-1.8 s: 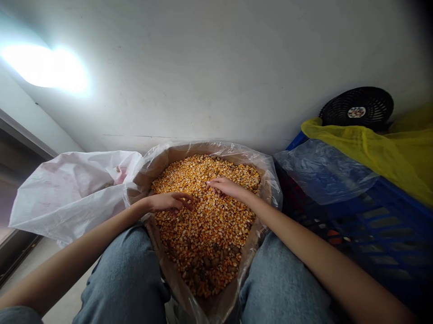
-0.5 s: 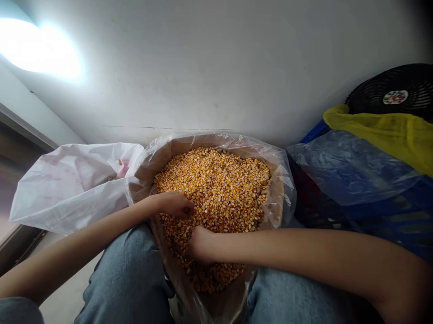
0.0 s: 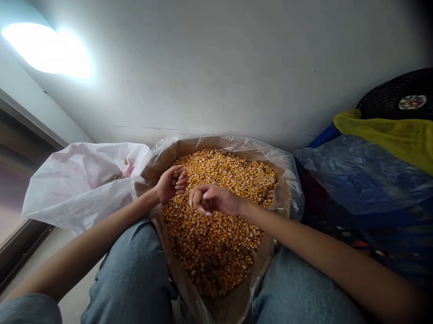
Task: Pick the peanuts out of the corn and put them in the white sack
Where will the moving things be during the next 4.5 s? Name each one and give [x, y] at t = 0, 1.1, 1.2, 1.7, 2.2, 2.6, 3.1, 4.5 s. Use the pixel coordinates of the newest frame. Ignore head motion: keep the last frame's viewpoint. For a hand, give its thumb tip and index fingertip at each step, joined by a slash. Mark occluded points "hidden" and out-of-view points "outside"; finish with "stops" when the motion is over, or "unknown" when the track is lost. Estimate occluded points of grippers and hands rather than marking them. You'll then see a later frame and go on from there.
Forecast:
handful of peanuts: [175, 179] hidden hidden hidden hidden [156, 181] hidden [166, 170]
handful of peanuts: [200, 199] hidden hidden hidden [208, 196] [213, 189] hidden hidden
right hand: [205, 199]/[193, 205] [186, 255]/[184, 248] [184, 254]/[183, 247] [180, 220]/[186, 223] [197, 189]/[203, 195] [207, 176]/[205, 186] [201, 243]/[196, 240] [213, 238]/[209, 240]

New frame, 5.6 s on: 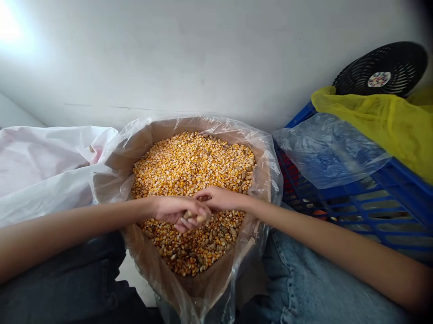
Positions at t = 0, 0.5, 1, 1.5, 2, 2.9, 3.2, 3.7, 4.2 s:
handful of peanuts: [194, 217] [183, 191] [185, 218] hidden hidden [198, 209] hidden hidden hidden
handful of peanuts: [204, 198] [213, 191] [216, 188] hidden hidden [235, 173] [233, 180] hidden hidden
left hand: [204, 218]/[203, 222] [189, 185]/[196, 190] [212, 213]/[198, 221] [202, 249]/[203, 252] [203, 247]/[205, 249] [210, 204]/[206, 212] [215, 223]/[210, 229] [205, 250]/[205, 252] [204, 248]/[205, 250]
right hand: [198, 208]/[192, 211] [205, 184]/[202, 182] [207, 180]/[206, 183] [215, 233]/[214, 232] [215, 237]/[213, 237] [228, 163]/[225, 171] [222, 169]/[222, 179] [215, 227]/[216, 229] [208, 227]/[212, 231]

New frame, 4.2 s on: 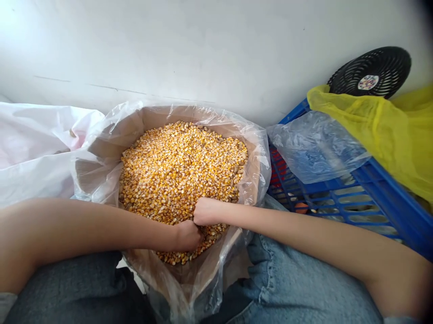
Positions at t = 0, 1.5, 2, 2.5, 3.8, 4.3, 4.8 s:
right hand: [198, 218]/[202, 222] outside [220, 136]/[220, 132] [234, 137]/[231, 136] [234, 138]/[230, 138] [237, 136]/[233, 137] [240, 134]/[235, 134]

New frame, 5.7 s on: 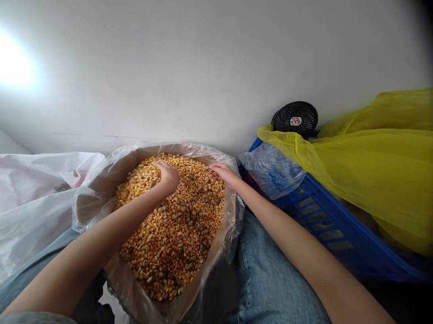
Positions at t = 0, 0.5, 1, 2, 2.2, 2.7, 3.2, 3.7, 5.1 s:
left hand: [179, 174]/[179, 167] [216, 200]/[216, 188] [180, 182]/[178, 171] [210, 185]/[210, 178] [191, 182]/[193, 172] [227, 199]/[230, 193] [223, 183]/[222, 177] [187, 178]/[188, 175] [147, 167]/[151, 161]
right hand: [211, 167]/[207, 169] [211, 168]/[207, 169] [209, 169]/[207, 172] [210, 169]/[208, 171] [210, 169]/[208, 171] [213, 165]/[210, 166] [215, 165]/[211, 166] [211, 169]/[208, 172] [171, 117]/[171, 127]

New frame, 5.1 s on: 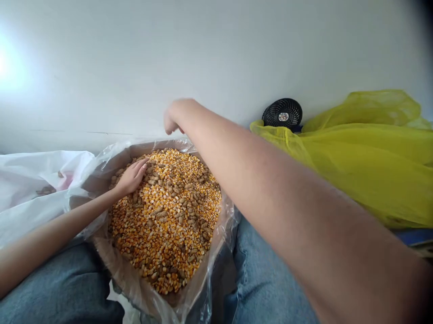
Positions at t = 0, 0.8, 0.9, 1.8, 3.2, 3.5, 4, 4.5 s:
handful of peanuts: hidden hidden hidden hidden [182, 175] [182, 183] [191, 167] [191, 168]
left hand: [144, 165]/[147, 158] [156, 182]/[156, 179] [154, 173]/[153, 172] [158, 178]/[159, 178] [156, 172]/[151, 174] [155, 178]/[155, 176] [134, 153]/[135, 158] [139, 159]/[140, 162]
right hand: [169, 112]/[169, 122] [173, 192]/[173, 191] unknown

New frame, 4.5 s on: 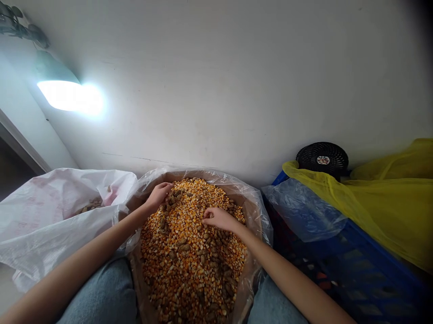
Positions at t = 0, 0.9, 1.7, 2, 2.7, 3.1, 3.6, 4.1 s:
handful of peanuts: [165, 191] [160, 194] hidden hidden [148, 190] [121, 195] [90, 200] [55, 206]
handful of peanuts: [220, 202] [219, 204] [188, 191] [185, 192] [187, 182] [173, 189] [180, 181] [84, 178]
left hand: [174, 186]/[174, 188] [166, 185]/[169, 185] [161, 186]/[164, 192] [156, 183]/[156, 194] [151, 183]/[152, 186] [162, 200]/[163, 199] [157, 201]/[158, 202] [68, 187]/[67, 184]
right hand: [203, 220]/[205, 220] [217, 196]/[215, 199] [182, 183]/[179, 189] [180, 181]/[181, 189] [186, 171]/[181, 177] [171, 193]/[170, 191] [175, 177]/[176, 178] [86, 166]/[92, 165]

